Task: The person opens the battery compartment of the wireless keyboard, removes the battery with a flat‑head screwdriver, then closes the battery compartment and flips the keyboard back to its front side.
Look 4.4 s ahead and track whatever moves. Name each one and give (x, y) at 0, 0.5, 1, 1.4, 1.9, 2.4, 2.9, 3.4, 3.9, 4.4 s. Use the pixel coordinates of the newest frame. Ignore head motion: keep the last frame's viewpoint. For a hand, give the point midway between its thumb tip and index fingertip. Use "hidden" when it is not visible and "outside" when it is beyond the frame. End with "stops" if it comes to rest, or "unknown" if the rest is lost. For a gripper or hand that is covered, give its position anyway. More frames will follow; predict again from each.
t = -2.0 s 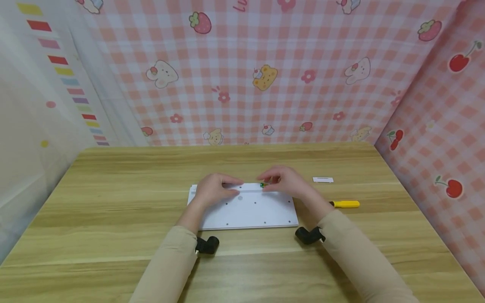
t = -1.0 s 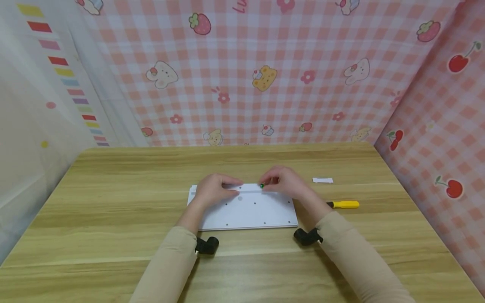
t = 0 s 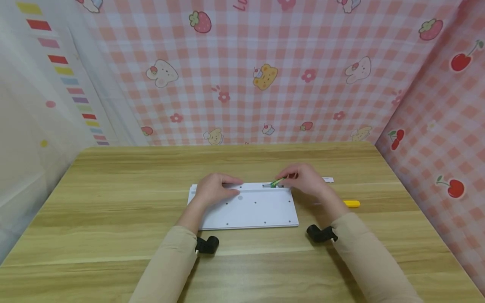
green battery: (278, 181) (279, 171) stops
white battery cover: (327, 179) (327, 179) (327, 179) (327, 179) (327, 179) (327, 179) (323, 179) (323, 180) (323, 181) (299, 178)
right hand: (275, 179) (277, 169) (278, 171) (279, 170) (298, 170) (313, 175) (318, 176) (319, 177) (319, 176) (297, 175)

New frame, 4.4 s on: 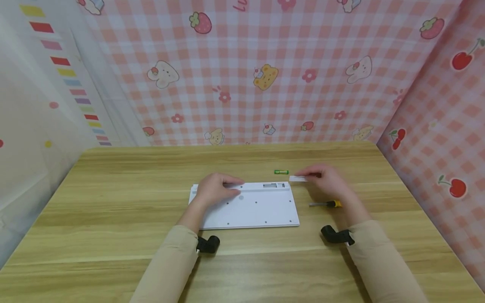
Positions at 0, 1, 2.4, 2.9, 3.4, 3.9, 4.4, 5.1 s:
white battery cover: (299, 178) (272, 185) (273, 185) (272, 185) (274, 185) hidden hidden hidden
left hand: (241, 185) (241, 186) (241, 185) (241, 186) (259, 189) (281, 196) (291, 205) (293, 198)
right hand: (298, 175) (272, 180) (272, 183) (273, 185) (286, 183) (302, 189) (310, 191) (316, 179)

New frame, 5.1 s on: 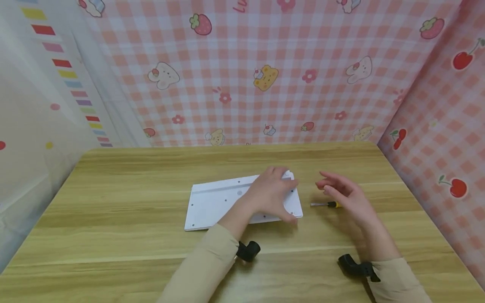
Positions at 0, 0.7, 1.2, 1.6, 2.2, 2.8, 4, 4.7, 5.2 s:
white wireless keyboard: (243, 200) (254, 187) (254, 180) (259, 166) (262, 161) (262, 162) (247, 187) (243, 198) (243, 201)
left hand: (293, 198) (296, 171) (286, 153) (266, 138) (242, 131) (212, 146) (197, 180) (196, 191) (196, 194)
right hand: (316, 179) (301, 176) (287, 178) (279, 181) (281, 182) (306, 169) (294, 179) (289, 187) (287, 189)

